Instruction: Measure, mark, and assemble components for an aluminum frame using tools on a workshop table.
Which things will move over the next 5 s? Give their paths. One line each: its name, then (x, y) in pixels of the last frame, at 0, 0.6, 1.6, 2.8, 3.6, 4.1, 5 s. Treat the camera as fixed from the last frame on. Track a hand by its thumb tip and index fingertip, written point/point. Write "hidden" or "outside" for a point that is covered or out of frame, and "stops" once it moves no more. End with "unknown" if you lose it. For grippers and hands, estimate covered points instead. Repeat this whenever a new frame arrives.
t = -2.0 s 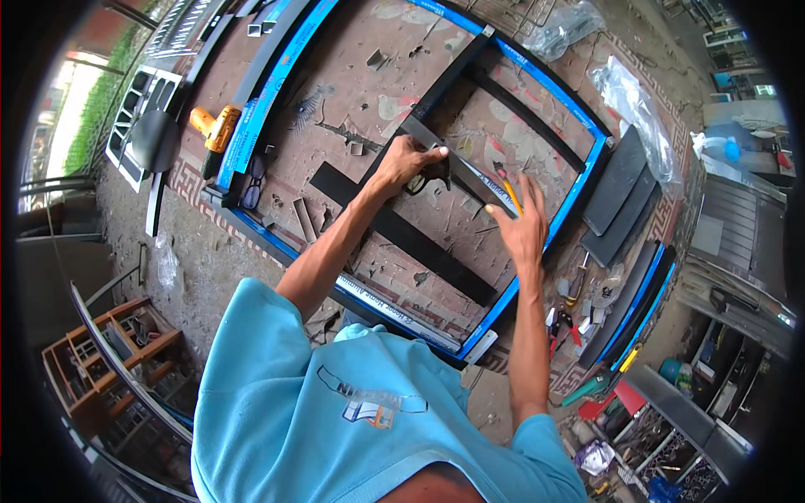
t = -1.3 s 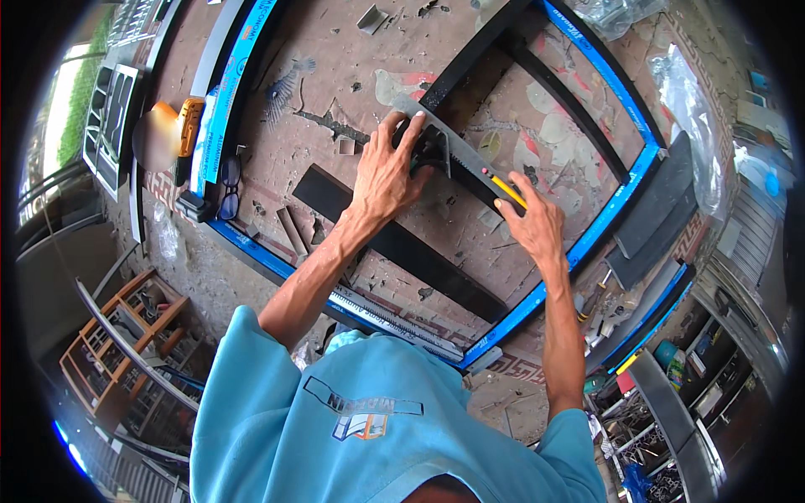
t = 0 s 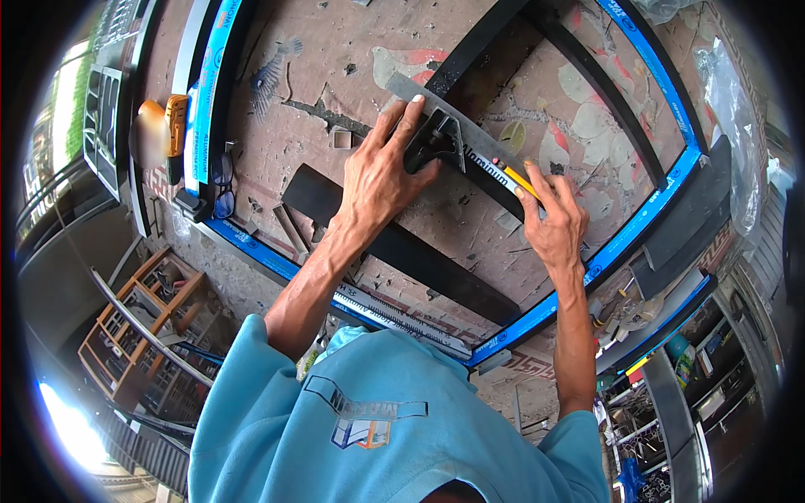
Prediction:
combination square with black head: (450, 132) (450, 130) (444, 126) (443, 122) (465, 110) stops
yellow pencil: (518, 180) (520, 182) (531, 162) (515, 171) (536, 171) stops
left hand: (432, 164)/(422, 99) (432, 164)/(421, 97) (435, 162)/(421, 96) (437, 163)/(421, 97) (454, 153)/(423, 74) (458, 150)/(434, 79) (457, 150)/(433, 80)
right hand: (524, 193)/(530, 165) (526, 192)/(530, 163) (499, 146)/(506, 134) (486, 166)/(501, 139) (526, 161)/(524, 138) stops

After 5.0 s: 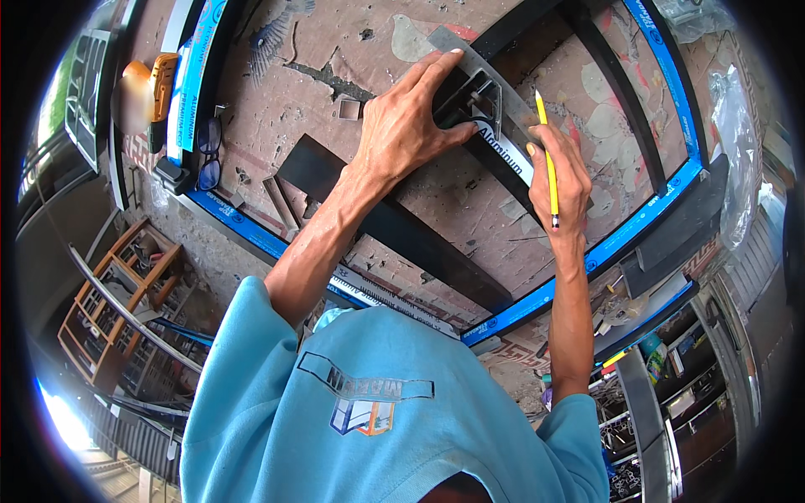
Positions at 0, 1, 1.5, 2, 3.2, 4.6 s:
combination square with black head: (485, 92) (478, 82) (497, 100) (614, 213) (556, 341) (556, 341)
yellow pencil: (550, 160) (541, 78) (600, 130) (616, 283) (608, 321) (557, 95)
left hand: (473, 132)/(458, 56) (464, 127)/(455, 55) (468, 119)/(458, 50) (297, 319)/(282, 283) (372, 69)/(341, 52) (371, 69)/(352, 54)
right hand: (539, 148)/(541, 126) (519, 69)/(503, 57) (579, 111)/(576, 94) (614, 257)/(620, 259) (609, 341)/(604, 286) (514, 84)/(496, 72)

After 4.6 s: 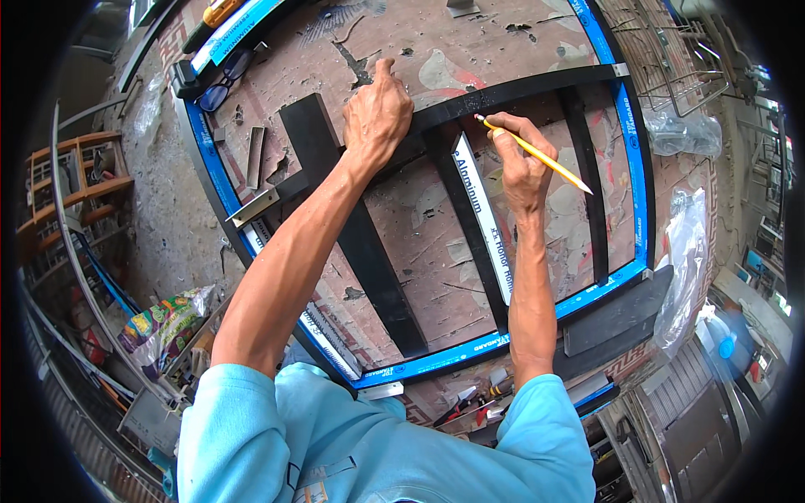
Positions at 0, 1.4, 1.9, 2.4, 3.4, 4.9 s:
yellow pencil: (535, 152) (516, 135) (548, 140) (516, 132) (513, 123) (468, 414)
left hand: (395, 81)/(387, 64) (393, 82)/(381, 62) (396, 86)/(382, 64) (395, 81)/(382, 61) (406, 78)/(393, 56) (473, 497)/(486, 484)
right hand: (503, 132)/(492, 119) (479, 110)/(474, 105) (508, 120)/(494, 118) (481, 104)/(477, 98) (477, 96)/(476, 91) (462, 418)/(469, 412)

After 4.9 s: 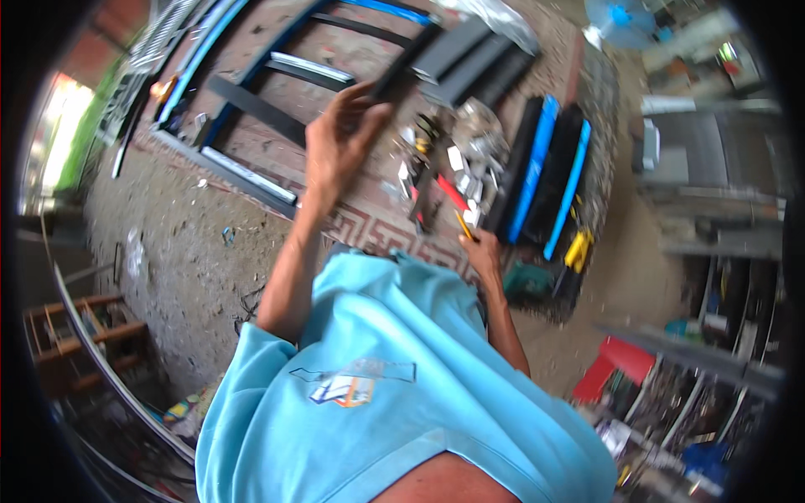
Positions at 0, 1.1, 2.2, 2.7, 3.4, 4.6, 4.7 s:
yellow pencil: (465, 228) (396, 215) hidden (400, 180) (272, 220) (247, 227) (252, 214)
aluminum strip with white printed film: (249, 175) (249, 175) (256, 162) (378, 158) (396, 137) stops
left hand: (388, 110)/(371, 84) (302, 193)/(297, 174) (271, 274)/(266, 274) (323, 360)/(318, 362) (263, 409)/(265, 429) (210, 260)/(243, 249) (237, 225)/(252, 225)
right hand: (461, 232)/(466, 228) (380, 215)/(392, 220) (260, 175)/(267, 162) (382, 180)/(388, 178) (273, 234)/(280, 230) (237, 250)/(251, 257) (249, 238)/(249, 234)

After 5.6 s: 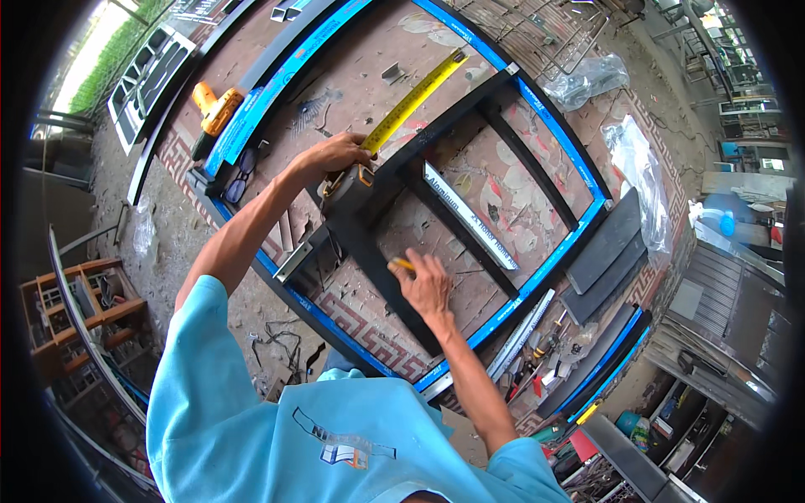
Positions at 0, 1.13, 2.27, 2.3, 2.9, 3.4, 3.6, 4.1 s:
yellow pencil: (405, 265) (420, 260) (416, 261) (418, 262) stops
grey and orange tape measure: (347, 189) (406, 134) (335, 211) (337, 212) (344, 197) (357, 201) (370, 203) (370, 203)
wide black aluminum slat: (374, 267) (349, 287) stops
left hand: (372, 153)/(369, 158) (430, 117)/(423, 115) (369, 160)/(367, 156) (369, 161)/(367, 159) (382, 152)/(378, 149) (387, 156)/(382, 140) (388, 158)/(385, 140) (387, 159)/(390, 140)
right hand: (393, 266)/(410, 252) (401, 258)/(417, 270) (404, 258)/(412, 271) (405, 258)/(413, 270) (403, 258)/(413, 275) stops

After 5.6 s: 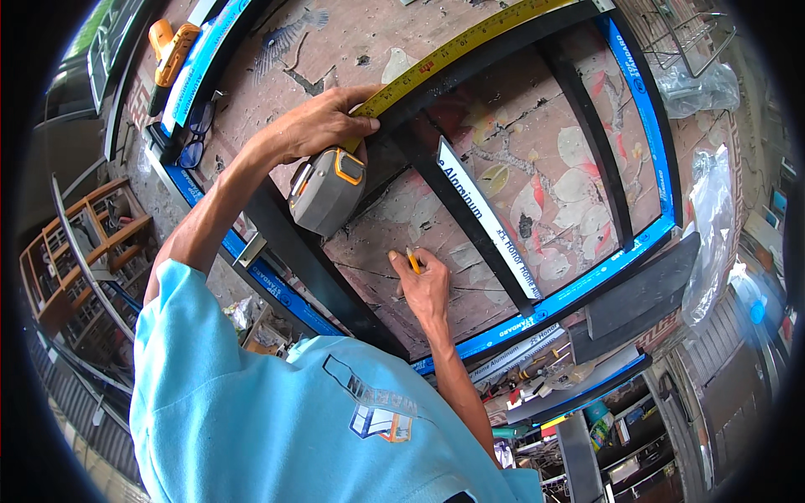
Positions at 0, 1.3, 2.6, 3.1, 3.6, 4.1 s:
yellow pencil: (413, 262) (401, 356) (618, 315) (625, 328) (616, 325) (596, 317)
grey and orange tape measure: (327, 190) (397, 332) (476, 367) (478, 363) (475, 368) (474, 371)
left hand: (378, 124)/(388, 92) (467, 292)/(451, 278) (499, 324)/(493, 308) (497, 320)/(495, 304) (501, 327)/(502, 302) (499, 327)/(498, 303)
right hand: (393, 256)/(403, 271) (380, 365)/(389, 357) (594, 326)/(587, 308) (608, 335)/(620, 294) (598, 326)/(576, 309) (565, 318)/(557, 311)

